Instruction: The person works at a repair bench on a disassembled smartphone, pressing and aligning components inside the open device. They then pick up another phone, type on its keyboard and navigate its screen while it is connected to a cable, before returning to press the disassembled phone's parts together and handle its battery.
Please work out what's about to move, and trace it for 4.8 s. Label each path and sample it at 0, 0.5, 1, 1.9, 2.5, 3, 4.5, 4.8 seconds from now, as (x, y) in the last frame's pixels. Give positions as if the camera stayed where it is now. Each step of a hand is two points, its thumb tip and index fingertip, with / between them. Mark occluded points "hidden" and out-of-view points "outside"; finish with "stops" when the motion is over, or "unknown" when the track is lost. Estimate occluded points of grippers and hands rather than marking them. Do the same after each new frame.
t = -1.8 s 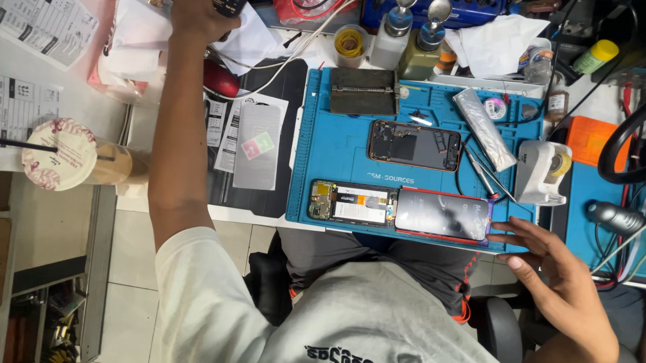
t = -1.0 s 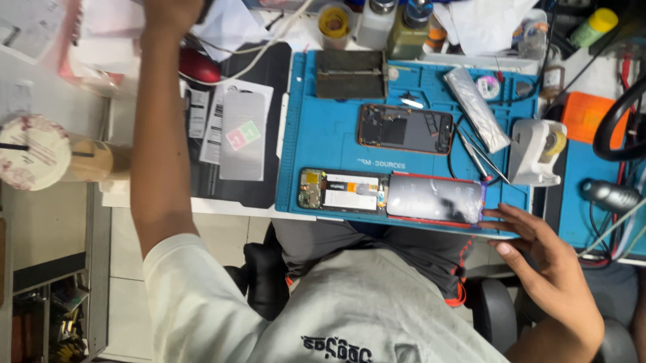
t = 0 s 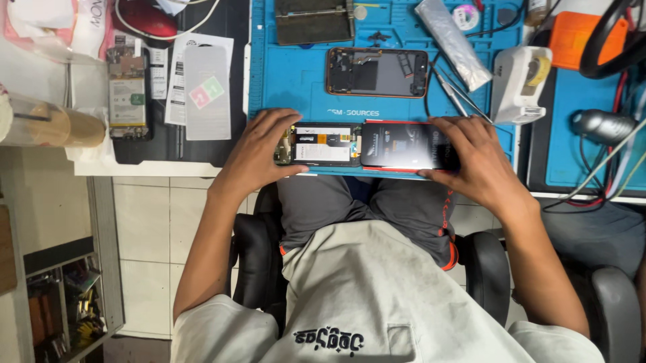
left hand: (305, 174)/(301, 118) (290, 167)/(290, 141) (292, 173)/(288, 162) (292, 176)/(280, 161) (378, 184)/(404, 113) (378, 189)/(398, 122) (376, 187)/(390, 120) (375, 189)/(389, 122)
right hand: (428, 174)/(432, 119) (321, 197)/(317, 169) (325, 195)/(317, 169) (336, 213)/(334, 181) (434, 179)/(456, 162) (411, 187)/(431, 167) (432, 184)/(453, 172) (426, 187)/(447, 176)

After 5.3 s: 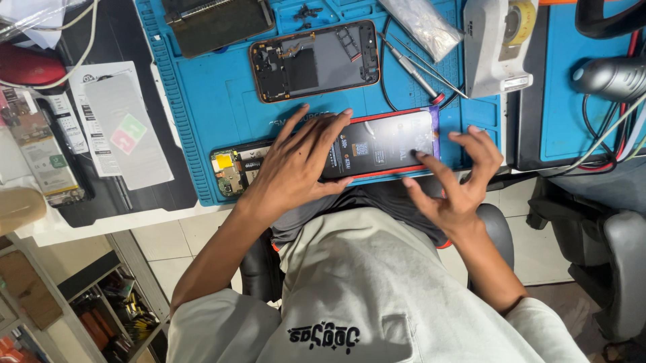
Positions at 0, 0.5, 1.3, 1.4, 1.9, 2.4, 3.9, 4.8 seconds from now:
left hand: (350, 184)/(345, 110) (350, 183)/(346, 111) (348, 184)/(346, 111) (347, 185)/(345, 111) (346, 183)/(338, 110) (333, 186)/(325, 114) outside outside
right hand: (402, 177)/(420, 159) (389, 178)/(406, 151) (396, 171)/(414, 149) (397, 171)/(416, 149) (389, 181)/(412, 154) (338, 195)/(350, 169) (369, 185)/(384, 168) (369, 181)/(389, 166)

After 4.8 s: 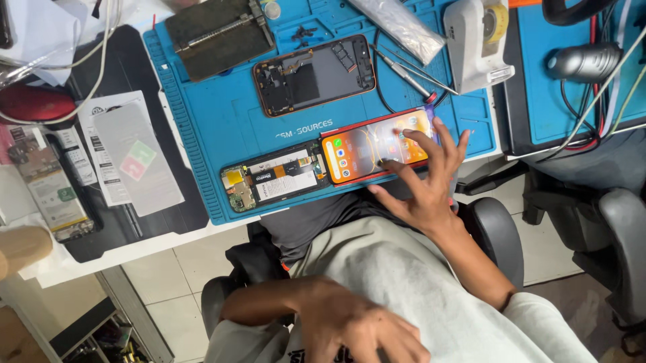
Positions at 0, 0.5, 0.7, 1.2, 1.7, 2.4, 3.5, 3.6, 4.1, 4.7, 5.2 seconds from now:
left hand: outside outside outside outside outside/(428, 339) (255, 197)/(236, 184) (266, 202)/(251, 176) (266, 202)/(252, 176) (266, 200)/(253, 177) (295, 199)/(256, 140) (347, 188)/(324, 113)
right hand: (372, 185)/(389, 169) (397, 176)/(416, 158) (416, 172)/(435, 154) (440, 170)/(457, 150) (396, 171)/(414, 152) (261, 164)/(249, 155) (272, 149)/(262, 144) (272, 147)/(262, 142) (264, 159)/(254, 154) (377, 193)/(373, 152) (388, 195)/(389, 154)

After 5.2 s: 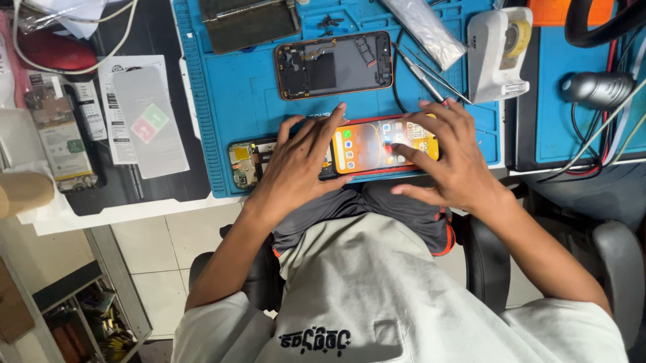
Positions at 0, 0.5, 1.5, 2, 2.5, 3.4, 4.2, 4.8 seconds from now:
right hand: (389, 194)/(395, 154) (383, 197)/(394, 166) (387, 193)/(403, 164) (377, 173)/(403, 141) (380, 176)/(402, 141) (372, 177)/(394, 145) (339, 179)/(355, 136) (351, 167)/(373, 131)

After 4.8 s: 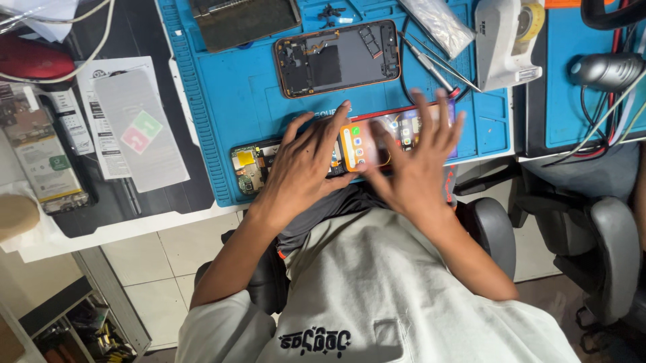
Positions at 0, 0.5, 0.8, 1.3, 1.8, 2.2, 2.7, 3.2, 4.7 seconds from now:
right hand: (357, 162)/(377, 123) (409, 144)/(427, 117) (343, 180)/(358, 140) (392, 159)/(412, 129) (416, 166)/(436, 139) (340, 200)/(354, 161) (378, 183)/(402, 151) (411, 175)/(434, 150) (344, 166)/(362, 129)

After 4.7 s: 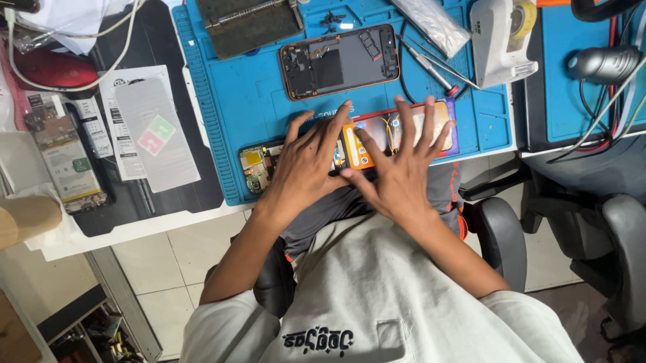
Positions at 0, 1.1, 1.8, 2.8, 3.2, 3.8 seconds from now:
right hand: (348, 167)/(365, 131) (362, 159)/(377, 125) (350, 174)/(366, 137) (411, 148)/(438, 123) (358, 187)/(375, 155) (348, 198)/(362, 166)

